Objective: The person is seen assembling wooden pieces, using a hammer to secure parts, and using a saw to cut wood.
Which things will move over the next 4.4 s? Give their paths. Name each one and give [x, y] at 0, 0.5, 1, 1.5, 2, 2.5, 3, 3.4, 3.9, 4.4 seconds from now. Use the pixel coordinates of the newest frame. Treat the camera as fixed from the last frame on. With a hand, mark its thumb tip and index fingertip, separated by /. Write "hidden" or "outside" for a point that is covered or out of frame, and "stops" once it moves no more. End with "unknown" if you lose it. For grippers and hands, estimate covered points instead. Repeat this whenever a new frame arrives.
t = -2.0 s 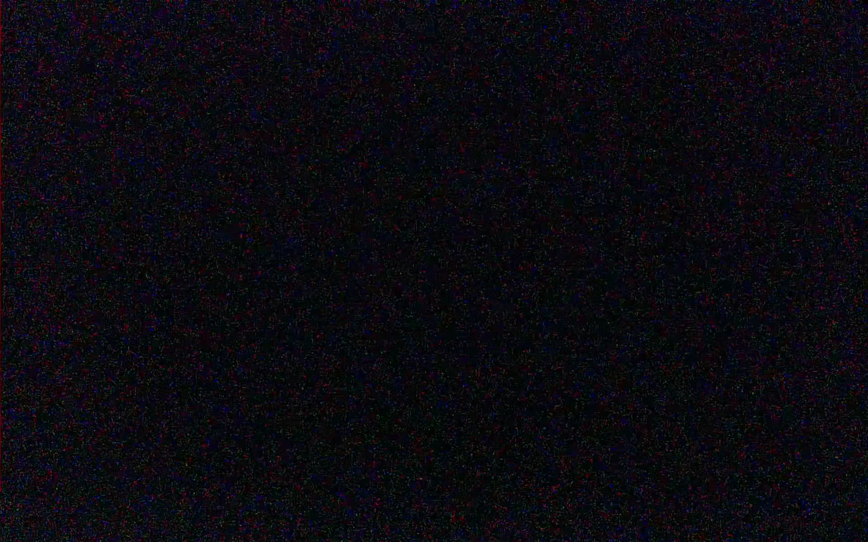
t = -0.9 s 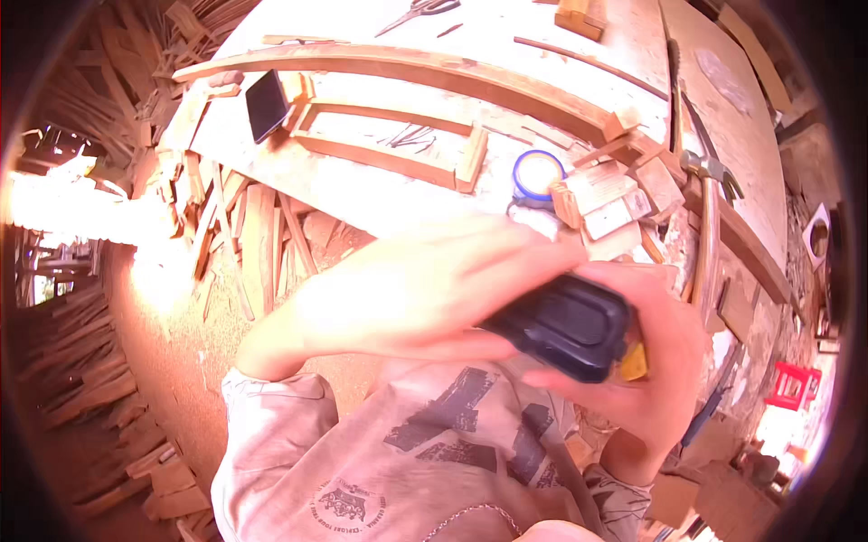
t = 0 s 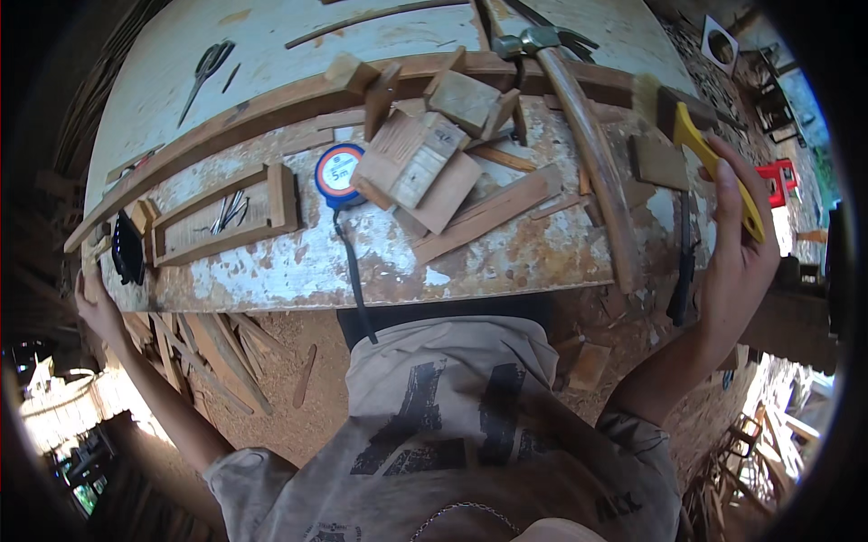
wooden block assembly with pivoting arms: [423, 142] [423, 142] [423, 142] [404, 153] [380, 205] [321, 227] [341, 232] [353, 251] [351, 257] [354, 267]
yellow-handled paintbrush: [696, 142] [551, 207] [633, 120] [650, 169] [648, 190] hidden hidden hidden hidden hidden
left hand: [97, 269]/[85, 270] [354, 216]/[287, 138] [456, 229]/[339, 122] [432, 227]/[319, 135] [416, 273]/[305, 205] [403, 289]/[233, 232] [332, 260]/[316, 195] [330, 277]/[335, 203] [340, 283]/[337, 217] [324, 287]/[355, 209]
right hand: [734, 167]/[720, 151] [646, 220]/[626, 186] [663, 144]/[651, 126] [631, 154]/[658, 131] [457, 163]/[476, 105] [380, 172]/[397, 94] [386, 229]/[399, 110] [404, 258]/[404, 129] [386, 275]/[369, 96] [385, 288]/[374, 79]

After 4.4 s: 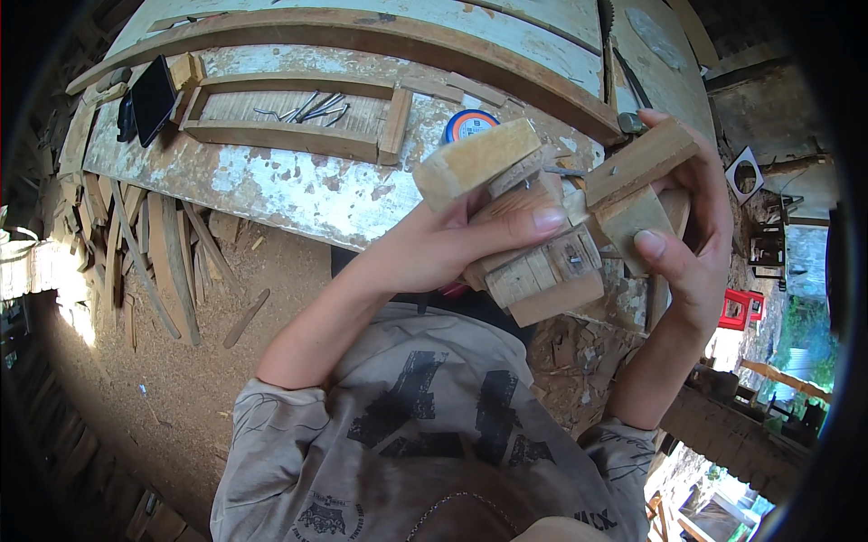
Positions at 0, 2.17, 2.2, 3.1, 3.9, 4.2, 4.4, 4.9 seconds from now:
wooden block assembly with pivoting arms: [556, 217] [572, 228] [570, 228] [566, 256] [538, 195] [552, 163] [569, 95] [568, 44]
claw hammer with wooden handle: [635, 127] [635, 127] [635, 127] [635, 127] [635, 127] [635, 127] [635, 127] [650, 182]
left hand: [558, 221]/[553, 172] [557, 232]/[538, 199] [555, 236]/[536, 198] [542, 288]/[518, 222] [547, 190]/[538, 169] [550, 168]/[524, 142] [571, 91]/[530, 68] [572, 69]/[537, 21]
right hand: [638, 243]/[655, 117] [660, 175]/[629, 111] [663, 170]/[629, 111] [687, 245]/[637, 174] [624, 137]/[606, 129] [673, 140]/[670, 88] [712, 152]/[718, 148] [642, 169]/[652, 170]

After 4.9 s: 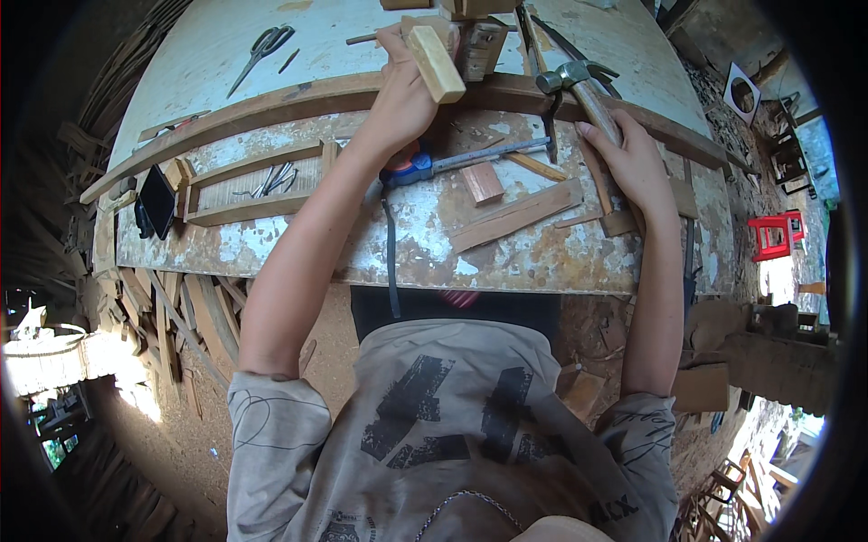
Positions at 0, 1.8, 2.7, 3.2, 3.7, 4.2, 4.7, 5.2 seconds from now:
wooden block assembly with pivoting arms: [464, 41] [460, 44] [461, 35] [457, 34] [499, 64] [525, 85] [522, 103] [526, 119]
claw hammer with wooden handle: [613, 135] hidden outside [643, 136] [657, 153] stops
left hand: [471, 63]/[431, 33] [458, 68]/[419, 55] [459, 60]/[420, 47] [462, 47]/[438, 48] [499, 68]/[468, 73] [514, 77]/[498, 87] [511, 99]/[491, 94] [520, 107]/[499, 97]

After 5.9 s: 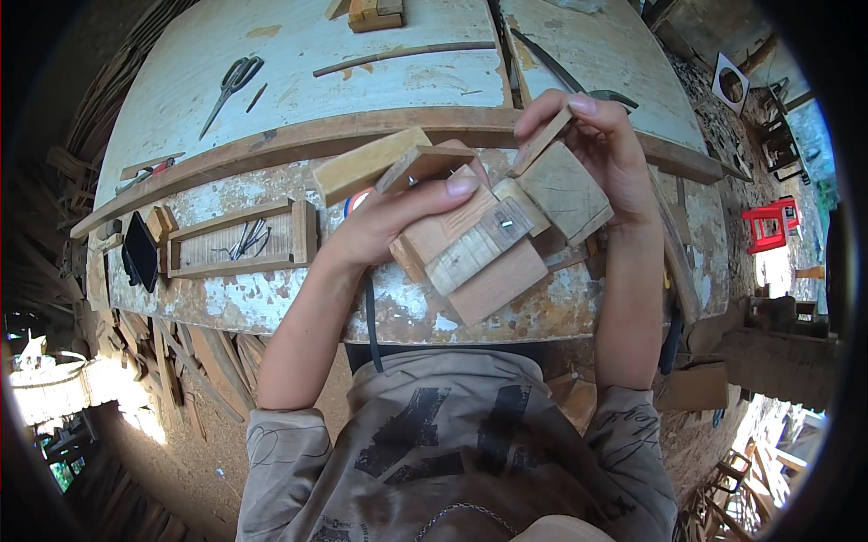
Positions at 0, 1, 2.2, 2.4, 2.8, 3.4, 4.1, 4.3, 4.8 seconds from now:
wooden block assembly with pivoting arms: [486, 214] [500, 211] [503, 214] [504, 211] [504, 217] [510, 218] [507, 228] [507, 225] [507, 218]
left hand: [463, 175]/[479, 167] [496, 193]/[492, 180] [517, 212]/[504, 188] [513, 208]/[503, 186] [519, 218]/[506, 189] [524, 220]/[503, 189] [513, 218]/[501, 203] [525, 229]/[509, 200] [520, 220]/[501, 192]
right hand: [580, 100]/[522, 115] [611, 94]/[562, 95] [602, 95]/[536, 129] [619, 75]/[541, 106] [618, 74]/[545, 112] [579, 68]/[526, 112] [615, 77]/[543, 121] [570, 81]/[523, 122] [565, 86]/[523, 100]

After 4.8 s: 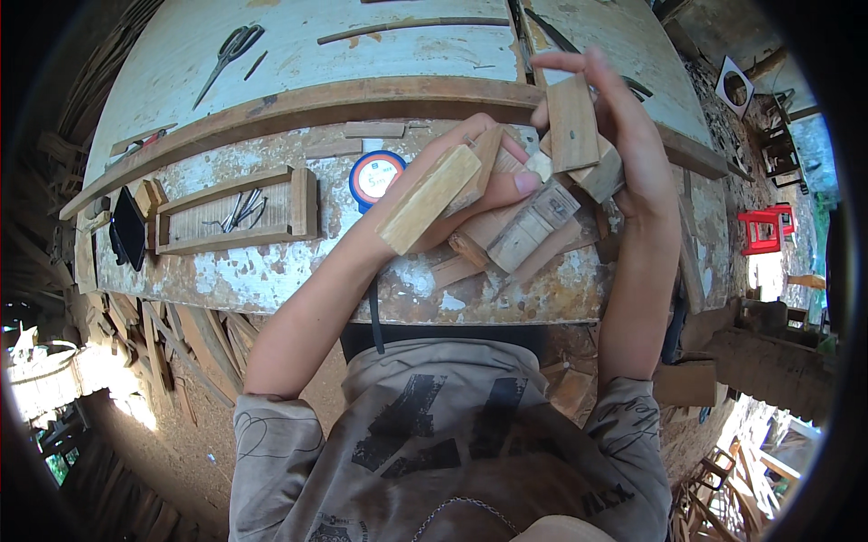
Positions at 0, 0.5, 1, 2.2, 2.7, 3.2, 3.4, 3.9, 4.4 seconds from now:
wooden block assembly with pivoting arms: [525, 187] [513, 156] [508, 151] [485, 116] [490, 128] [489, 138] [503, 117] [514, 66] [513, 73]
left hand: [540, 189]/[518, 162] [524, 147]/[499, 129] [510, 141]/[493, 128] [477, 108]/[462, 94] [477, 116]/[466, 97] [497, 130]/[480, 101] [497, 125]/[459, 73] [485, 131]/[433, 50] [505, 82]/[456, 20]
right hand: [590, 60]/[544, 71] [574, 76]/[559, 56] [575, 65]/[556, 53] [571, 126]/[594, 47] [542, 131]/[596, 50] [550, 150]/[592, 46] [555, 133]/[589, 30] [568, 69]/outside [561, 75]/[570, 3]

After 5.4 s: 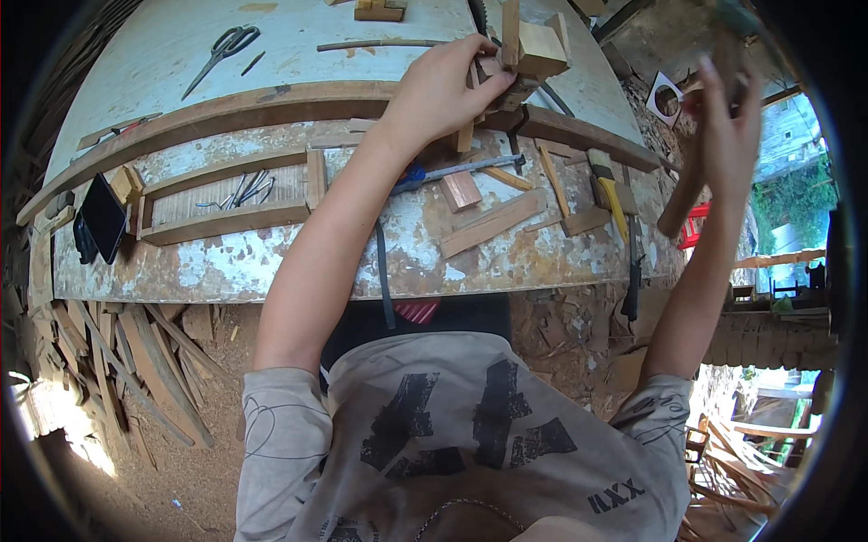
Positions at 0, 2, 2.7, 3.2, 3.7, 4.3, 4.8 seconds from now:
wooden block assembly with pivoting arms: [515, 79] [515, 85] [504, 97] [498, 106] [497, 114] [494, 116] [500, 126]
claw hammer with wooden handle: [715, 115] [648, 68] [600, 177] [612, 164] stops
left hand: [503, 75]/[484, 49] [513, 88]/[496, 58] [505, 87]/[491, 85] [502, 95]/[493, 97] [502, 102]/[487, 102] [502, 99]/[491, 102] [498, 107]/[493, 106]
right hand: [691, 60]/[713, 54] [632, 81]/[646, 43] [583, 142]/[595, 128] [554, 97]/[536, 86] [529, 106]/[509, 98] [527, 110]/[509, 98] [545, 98]/[520, 86]

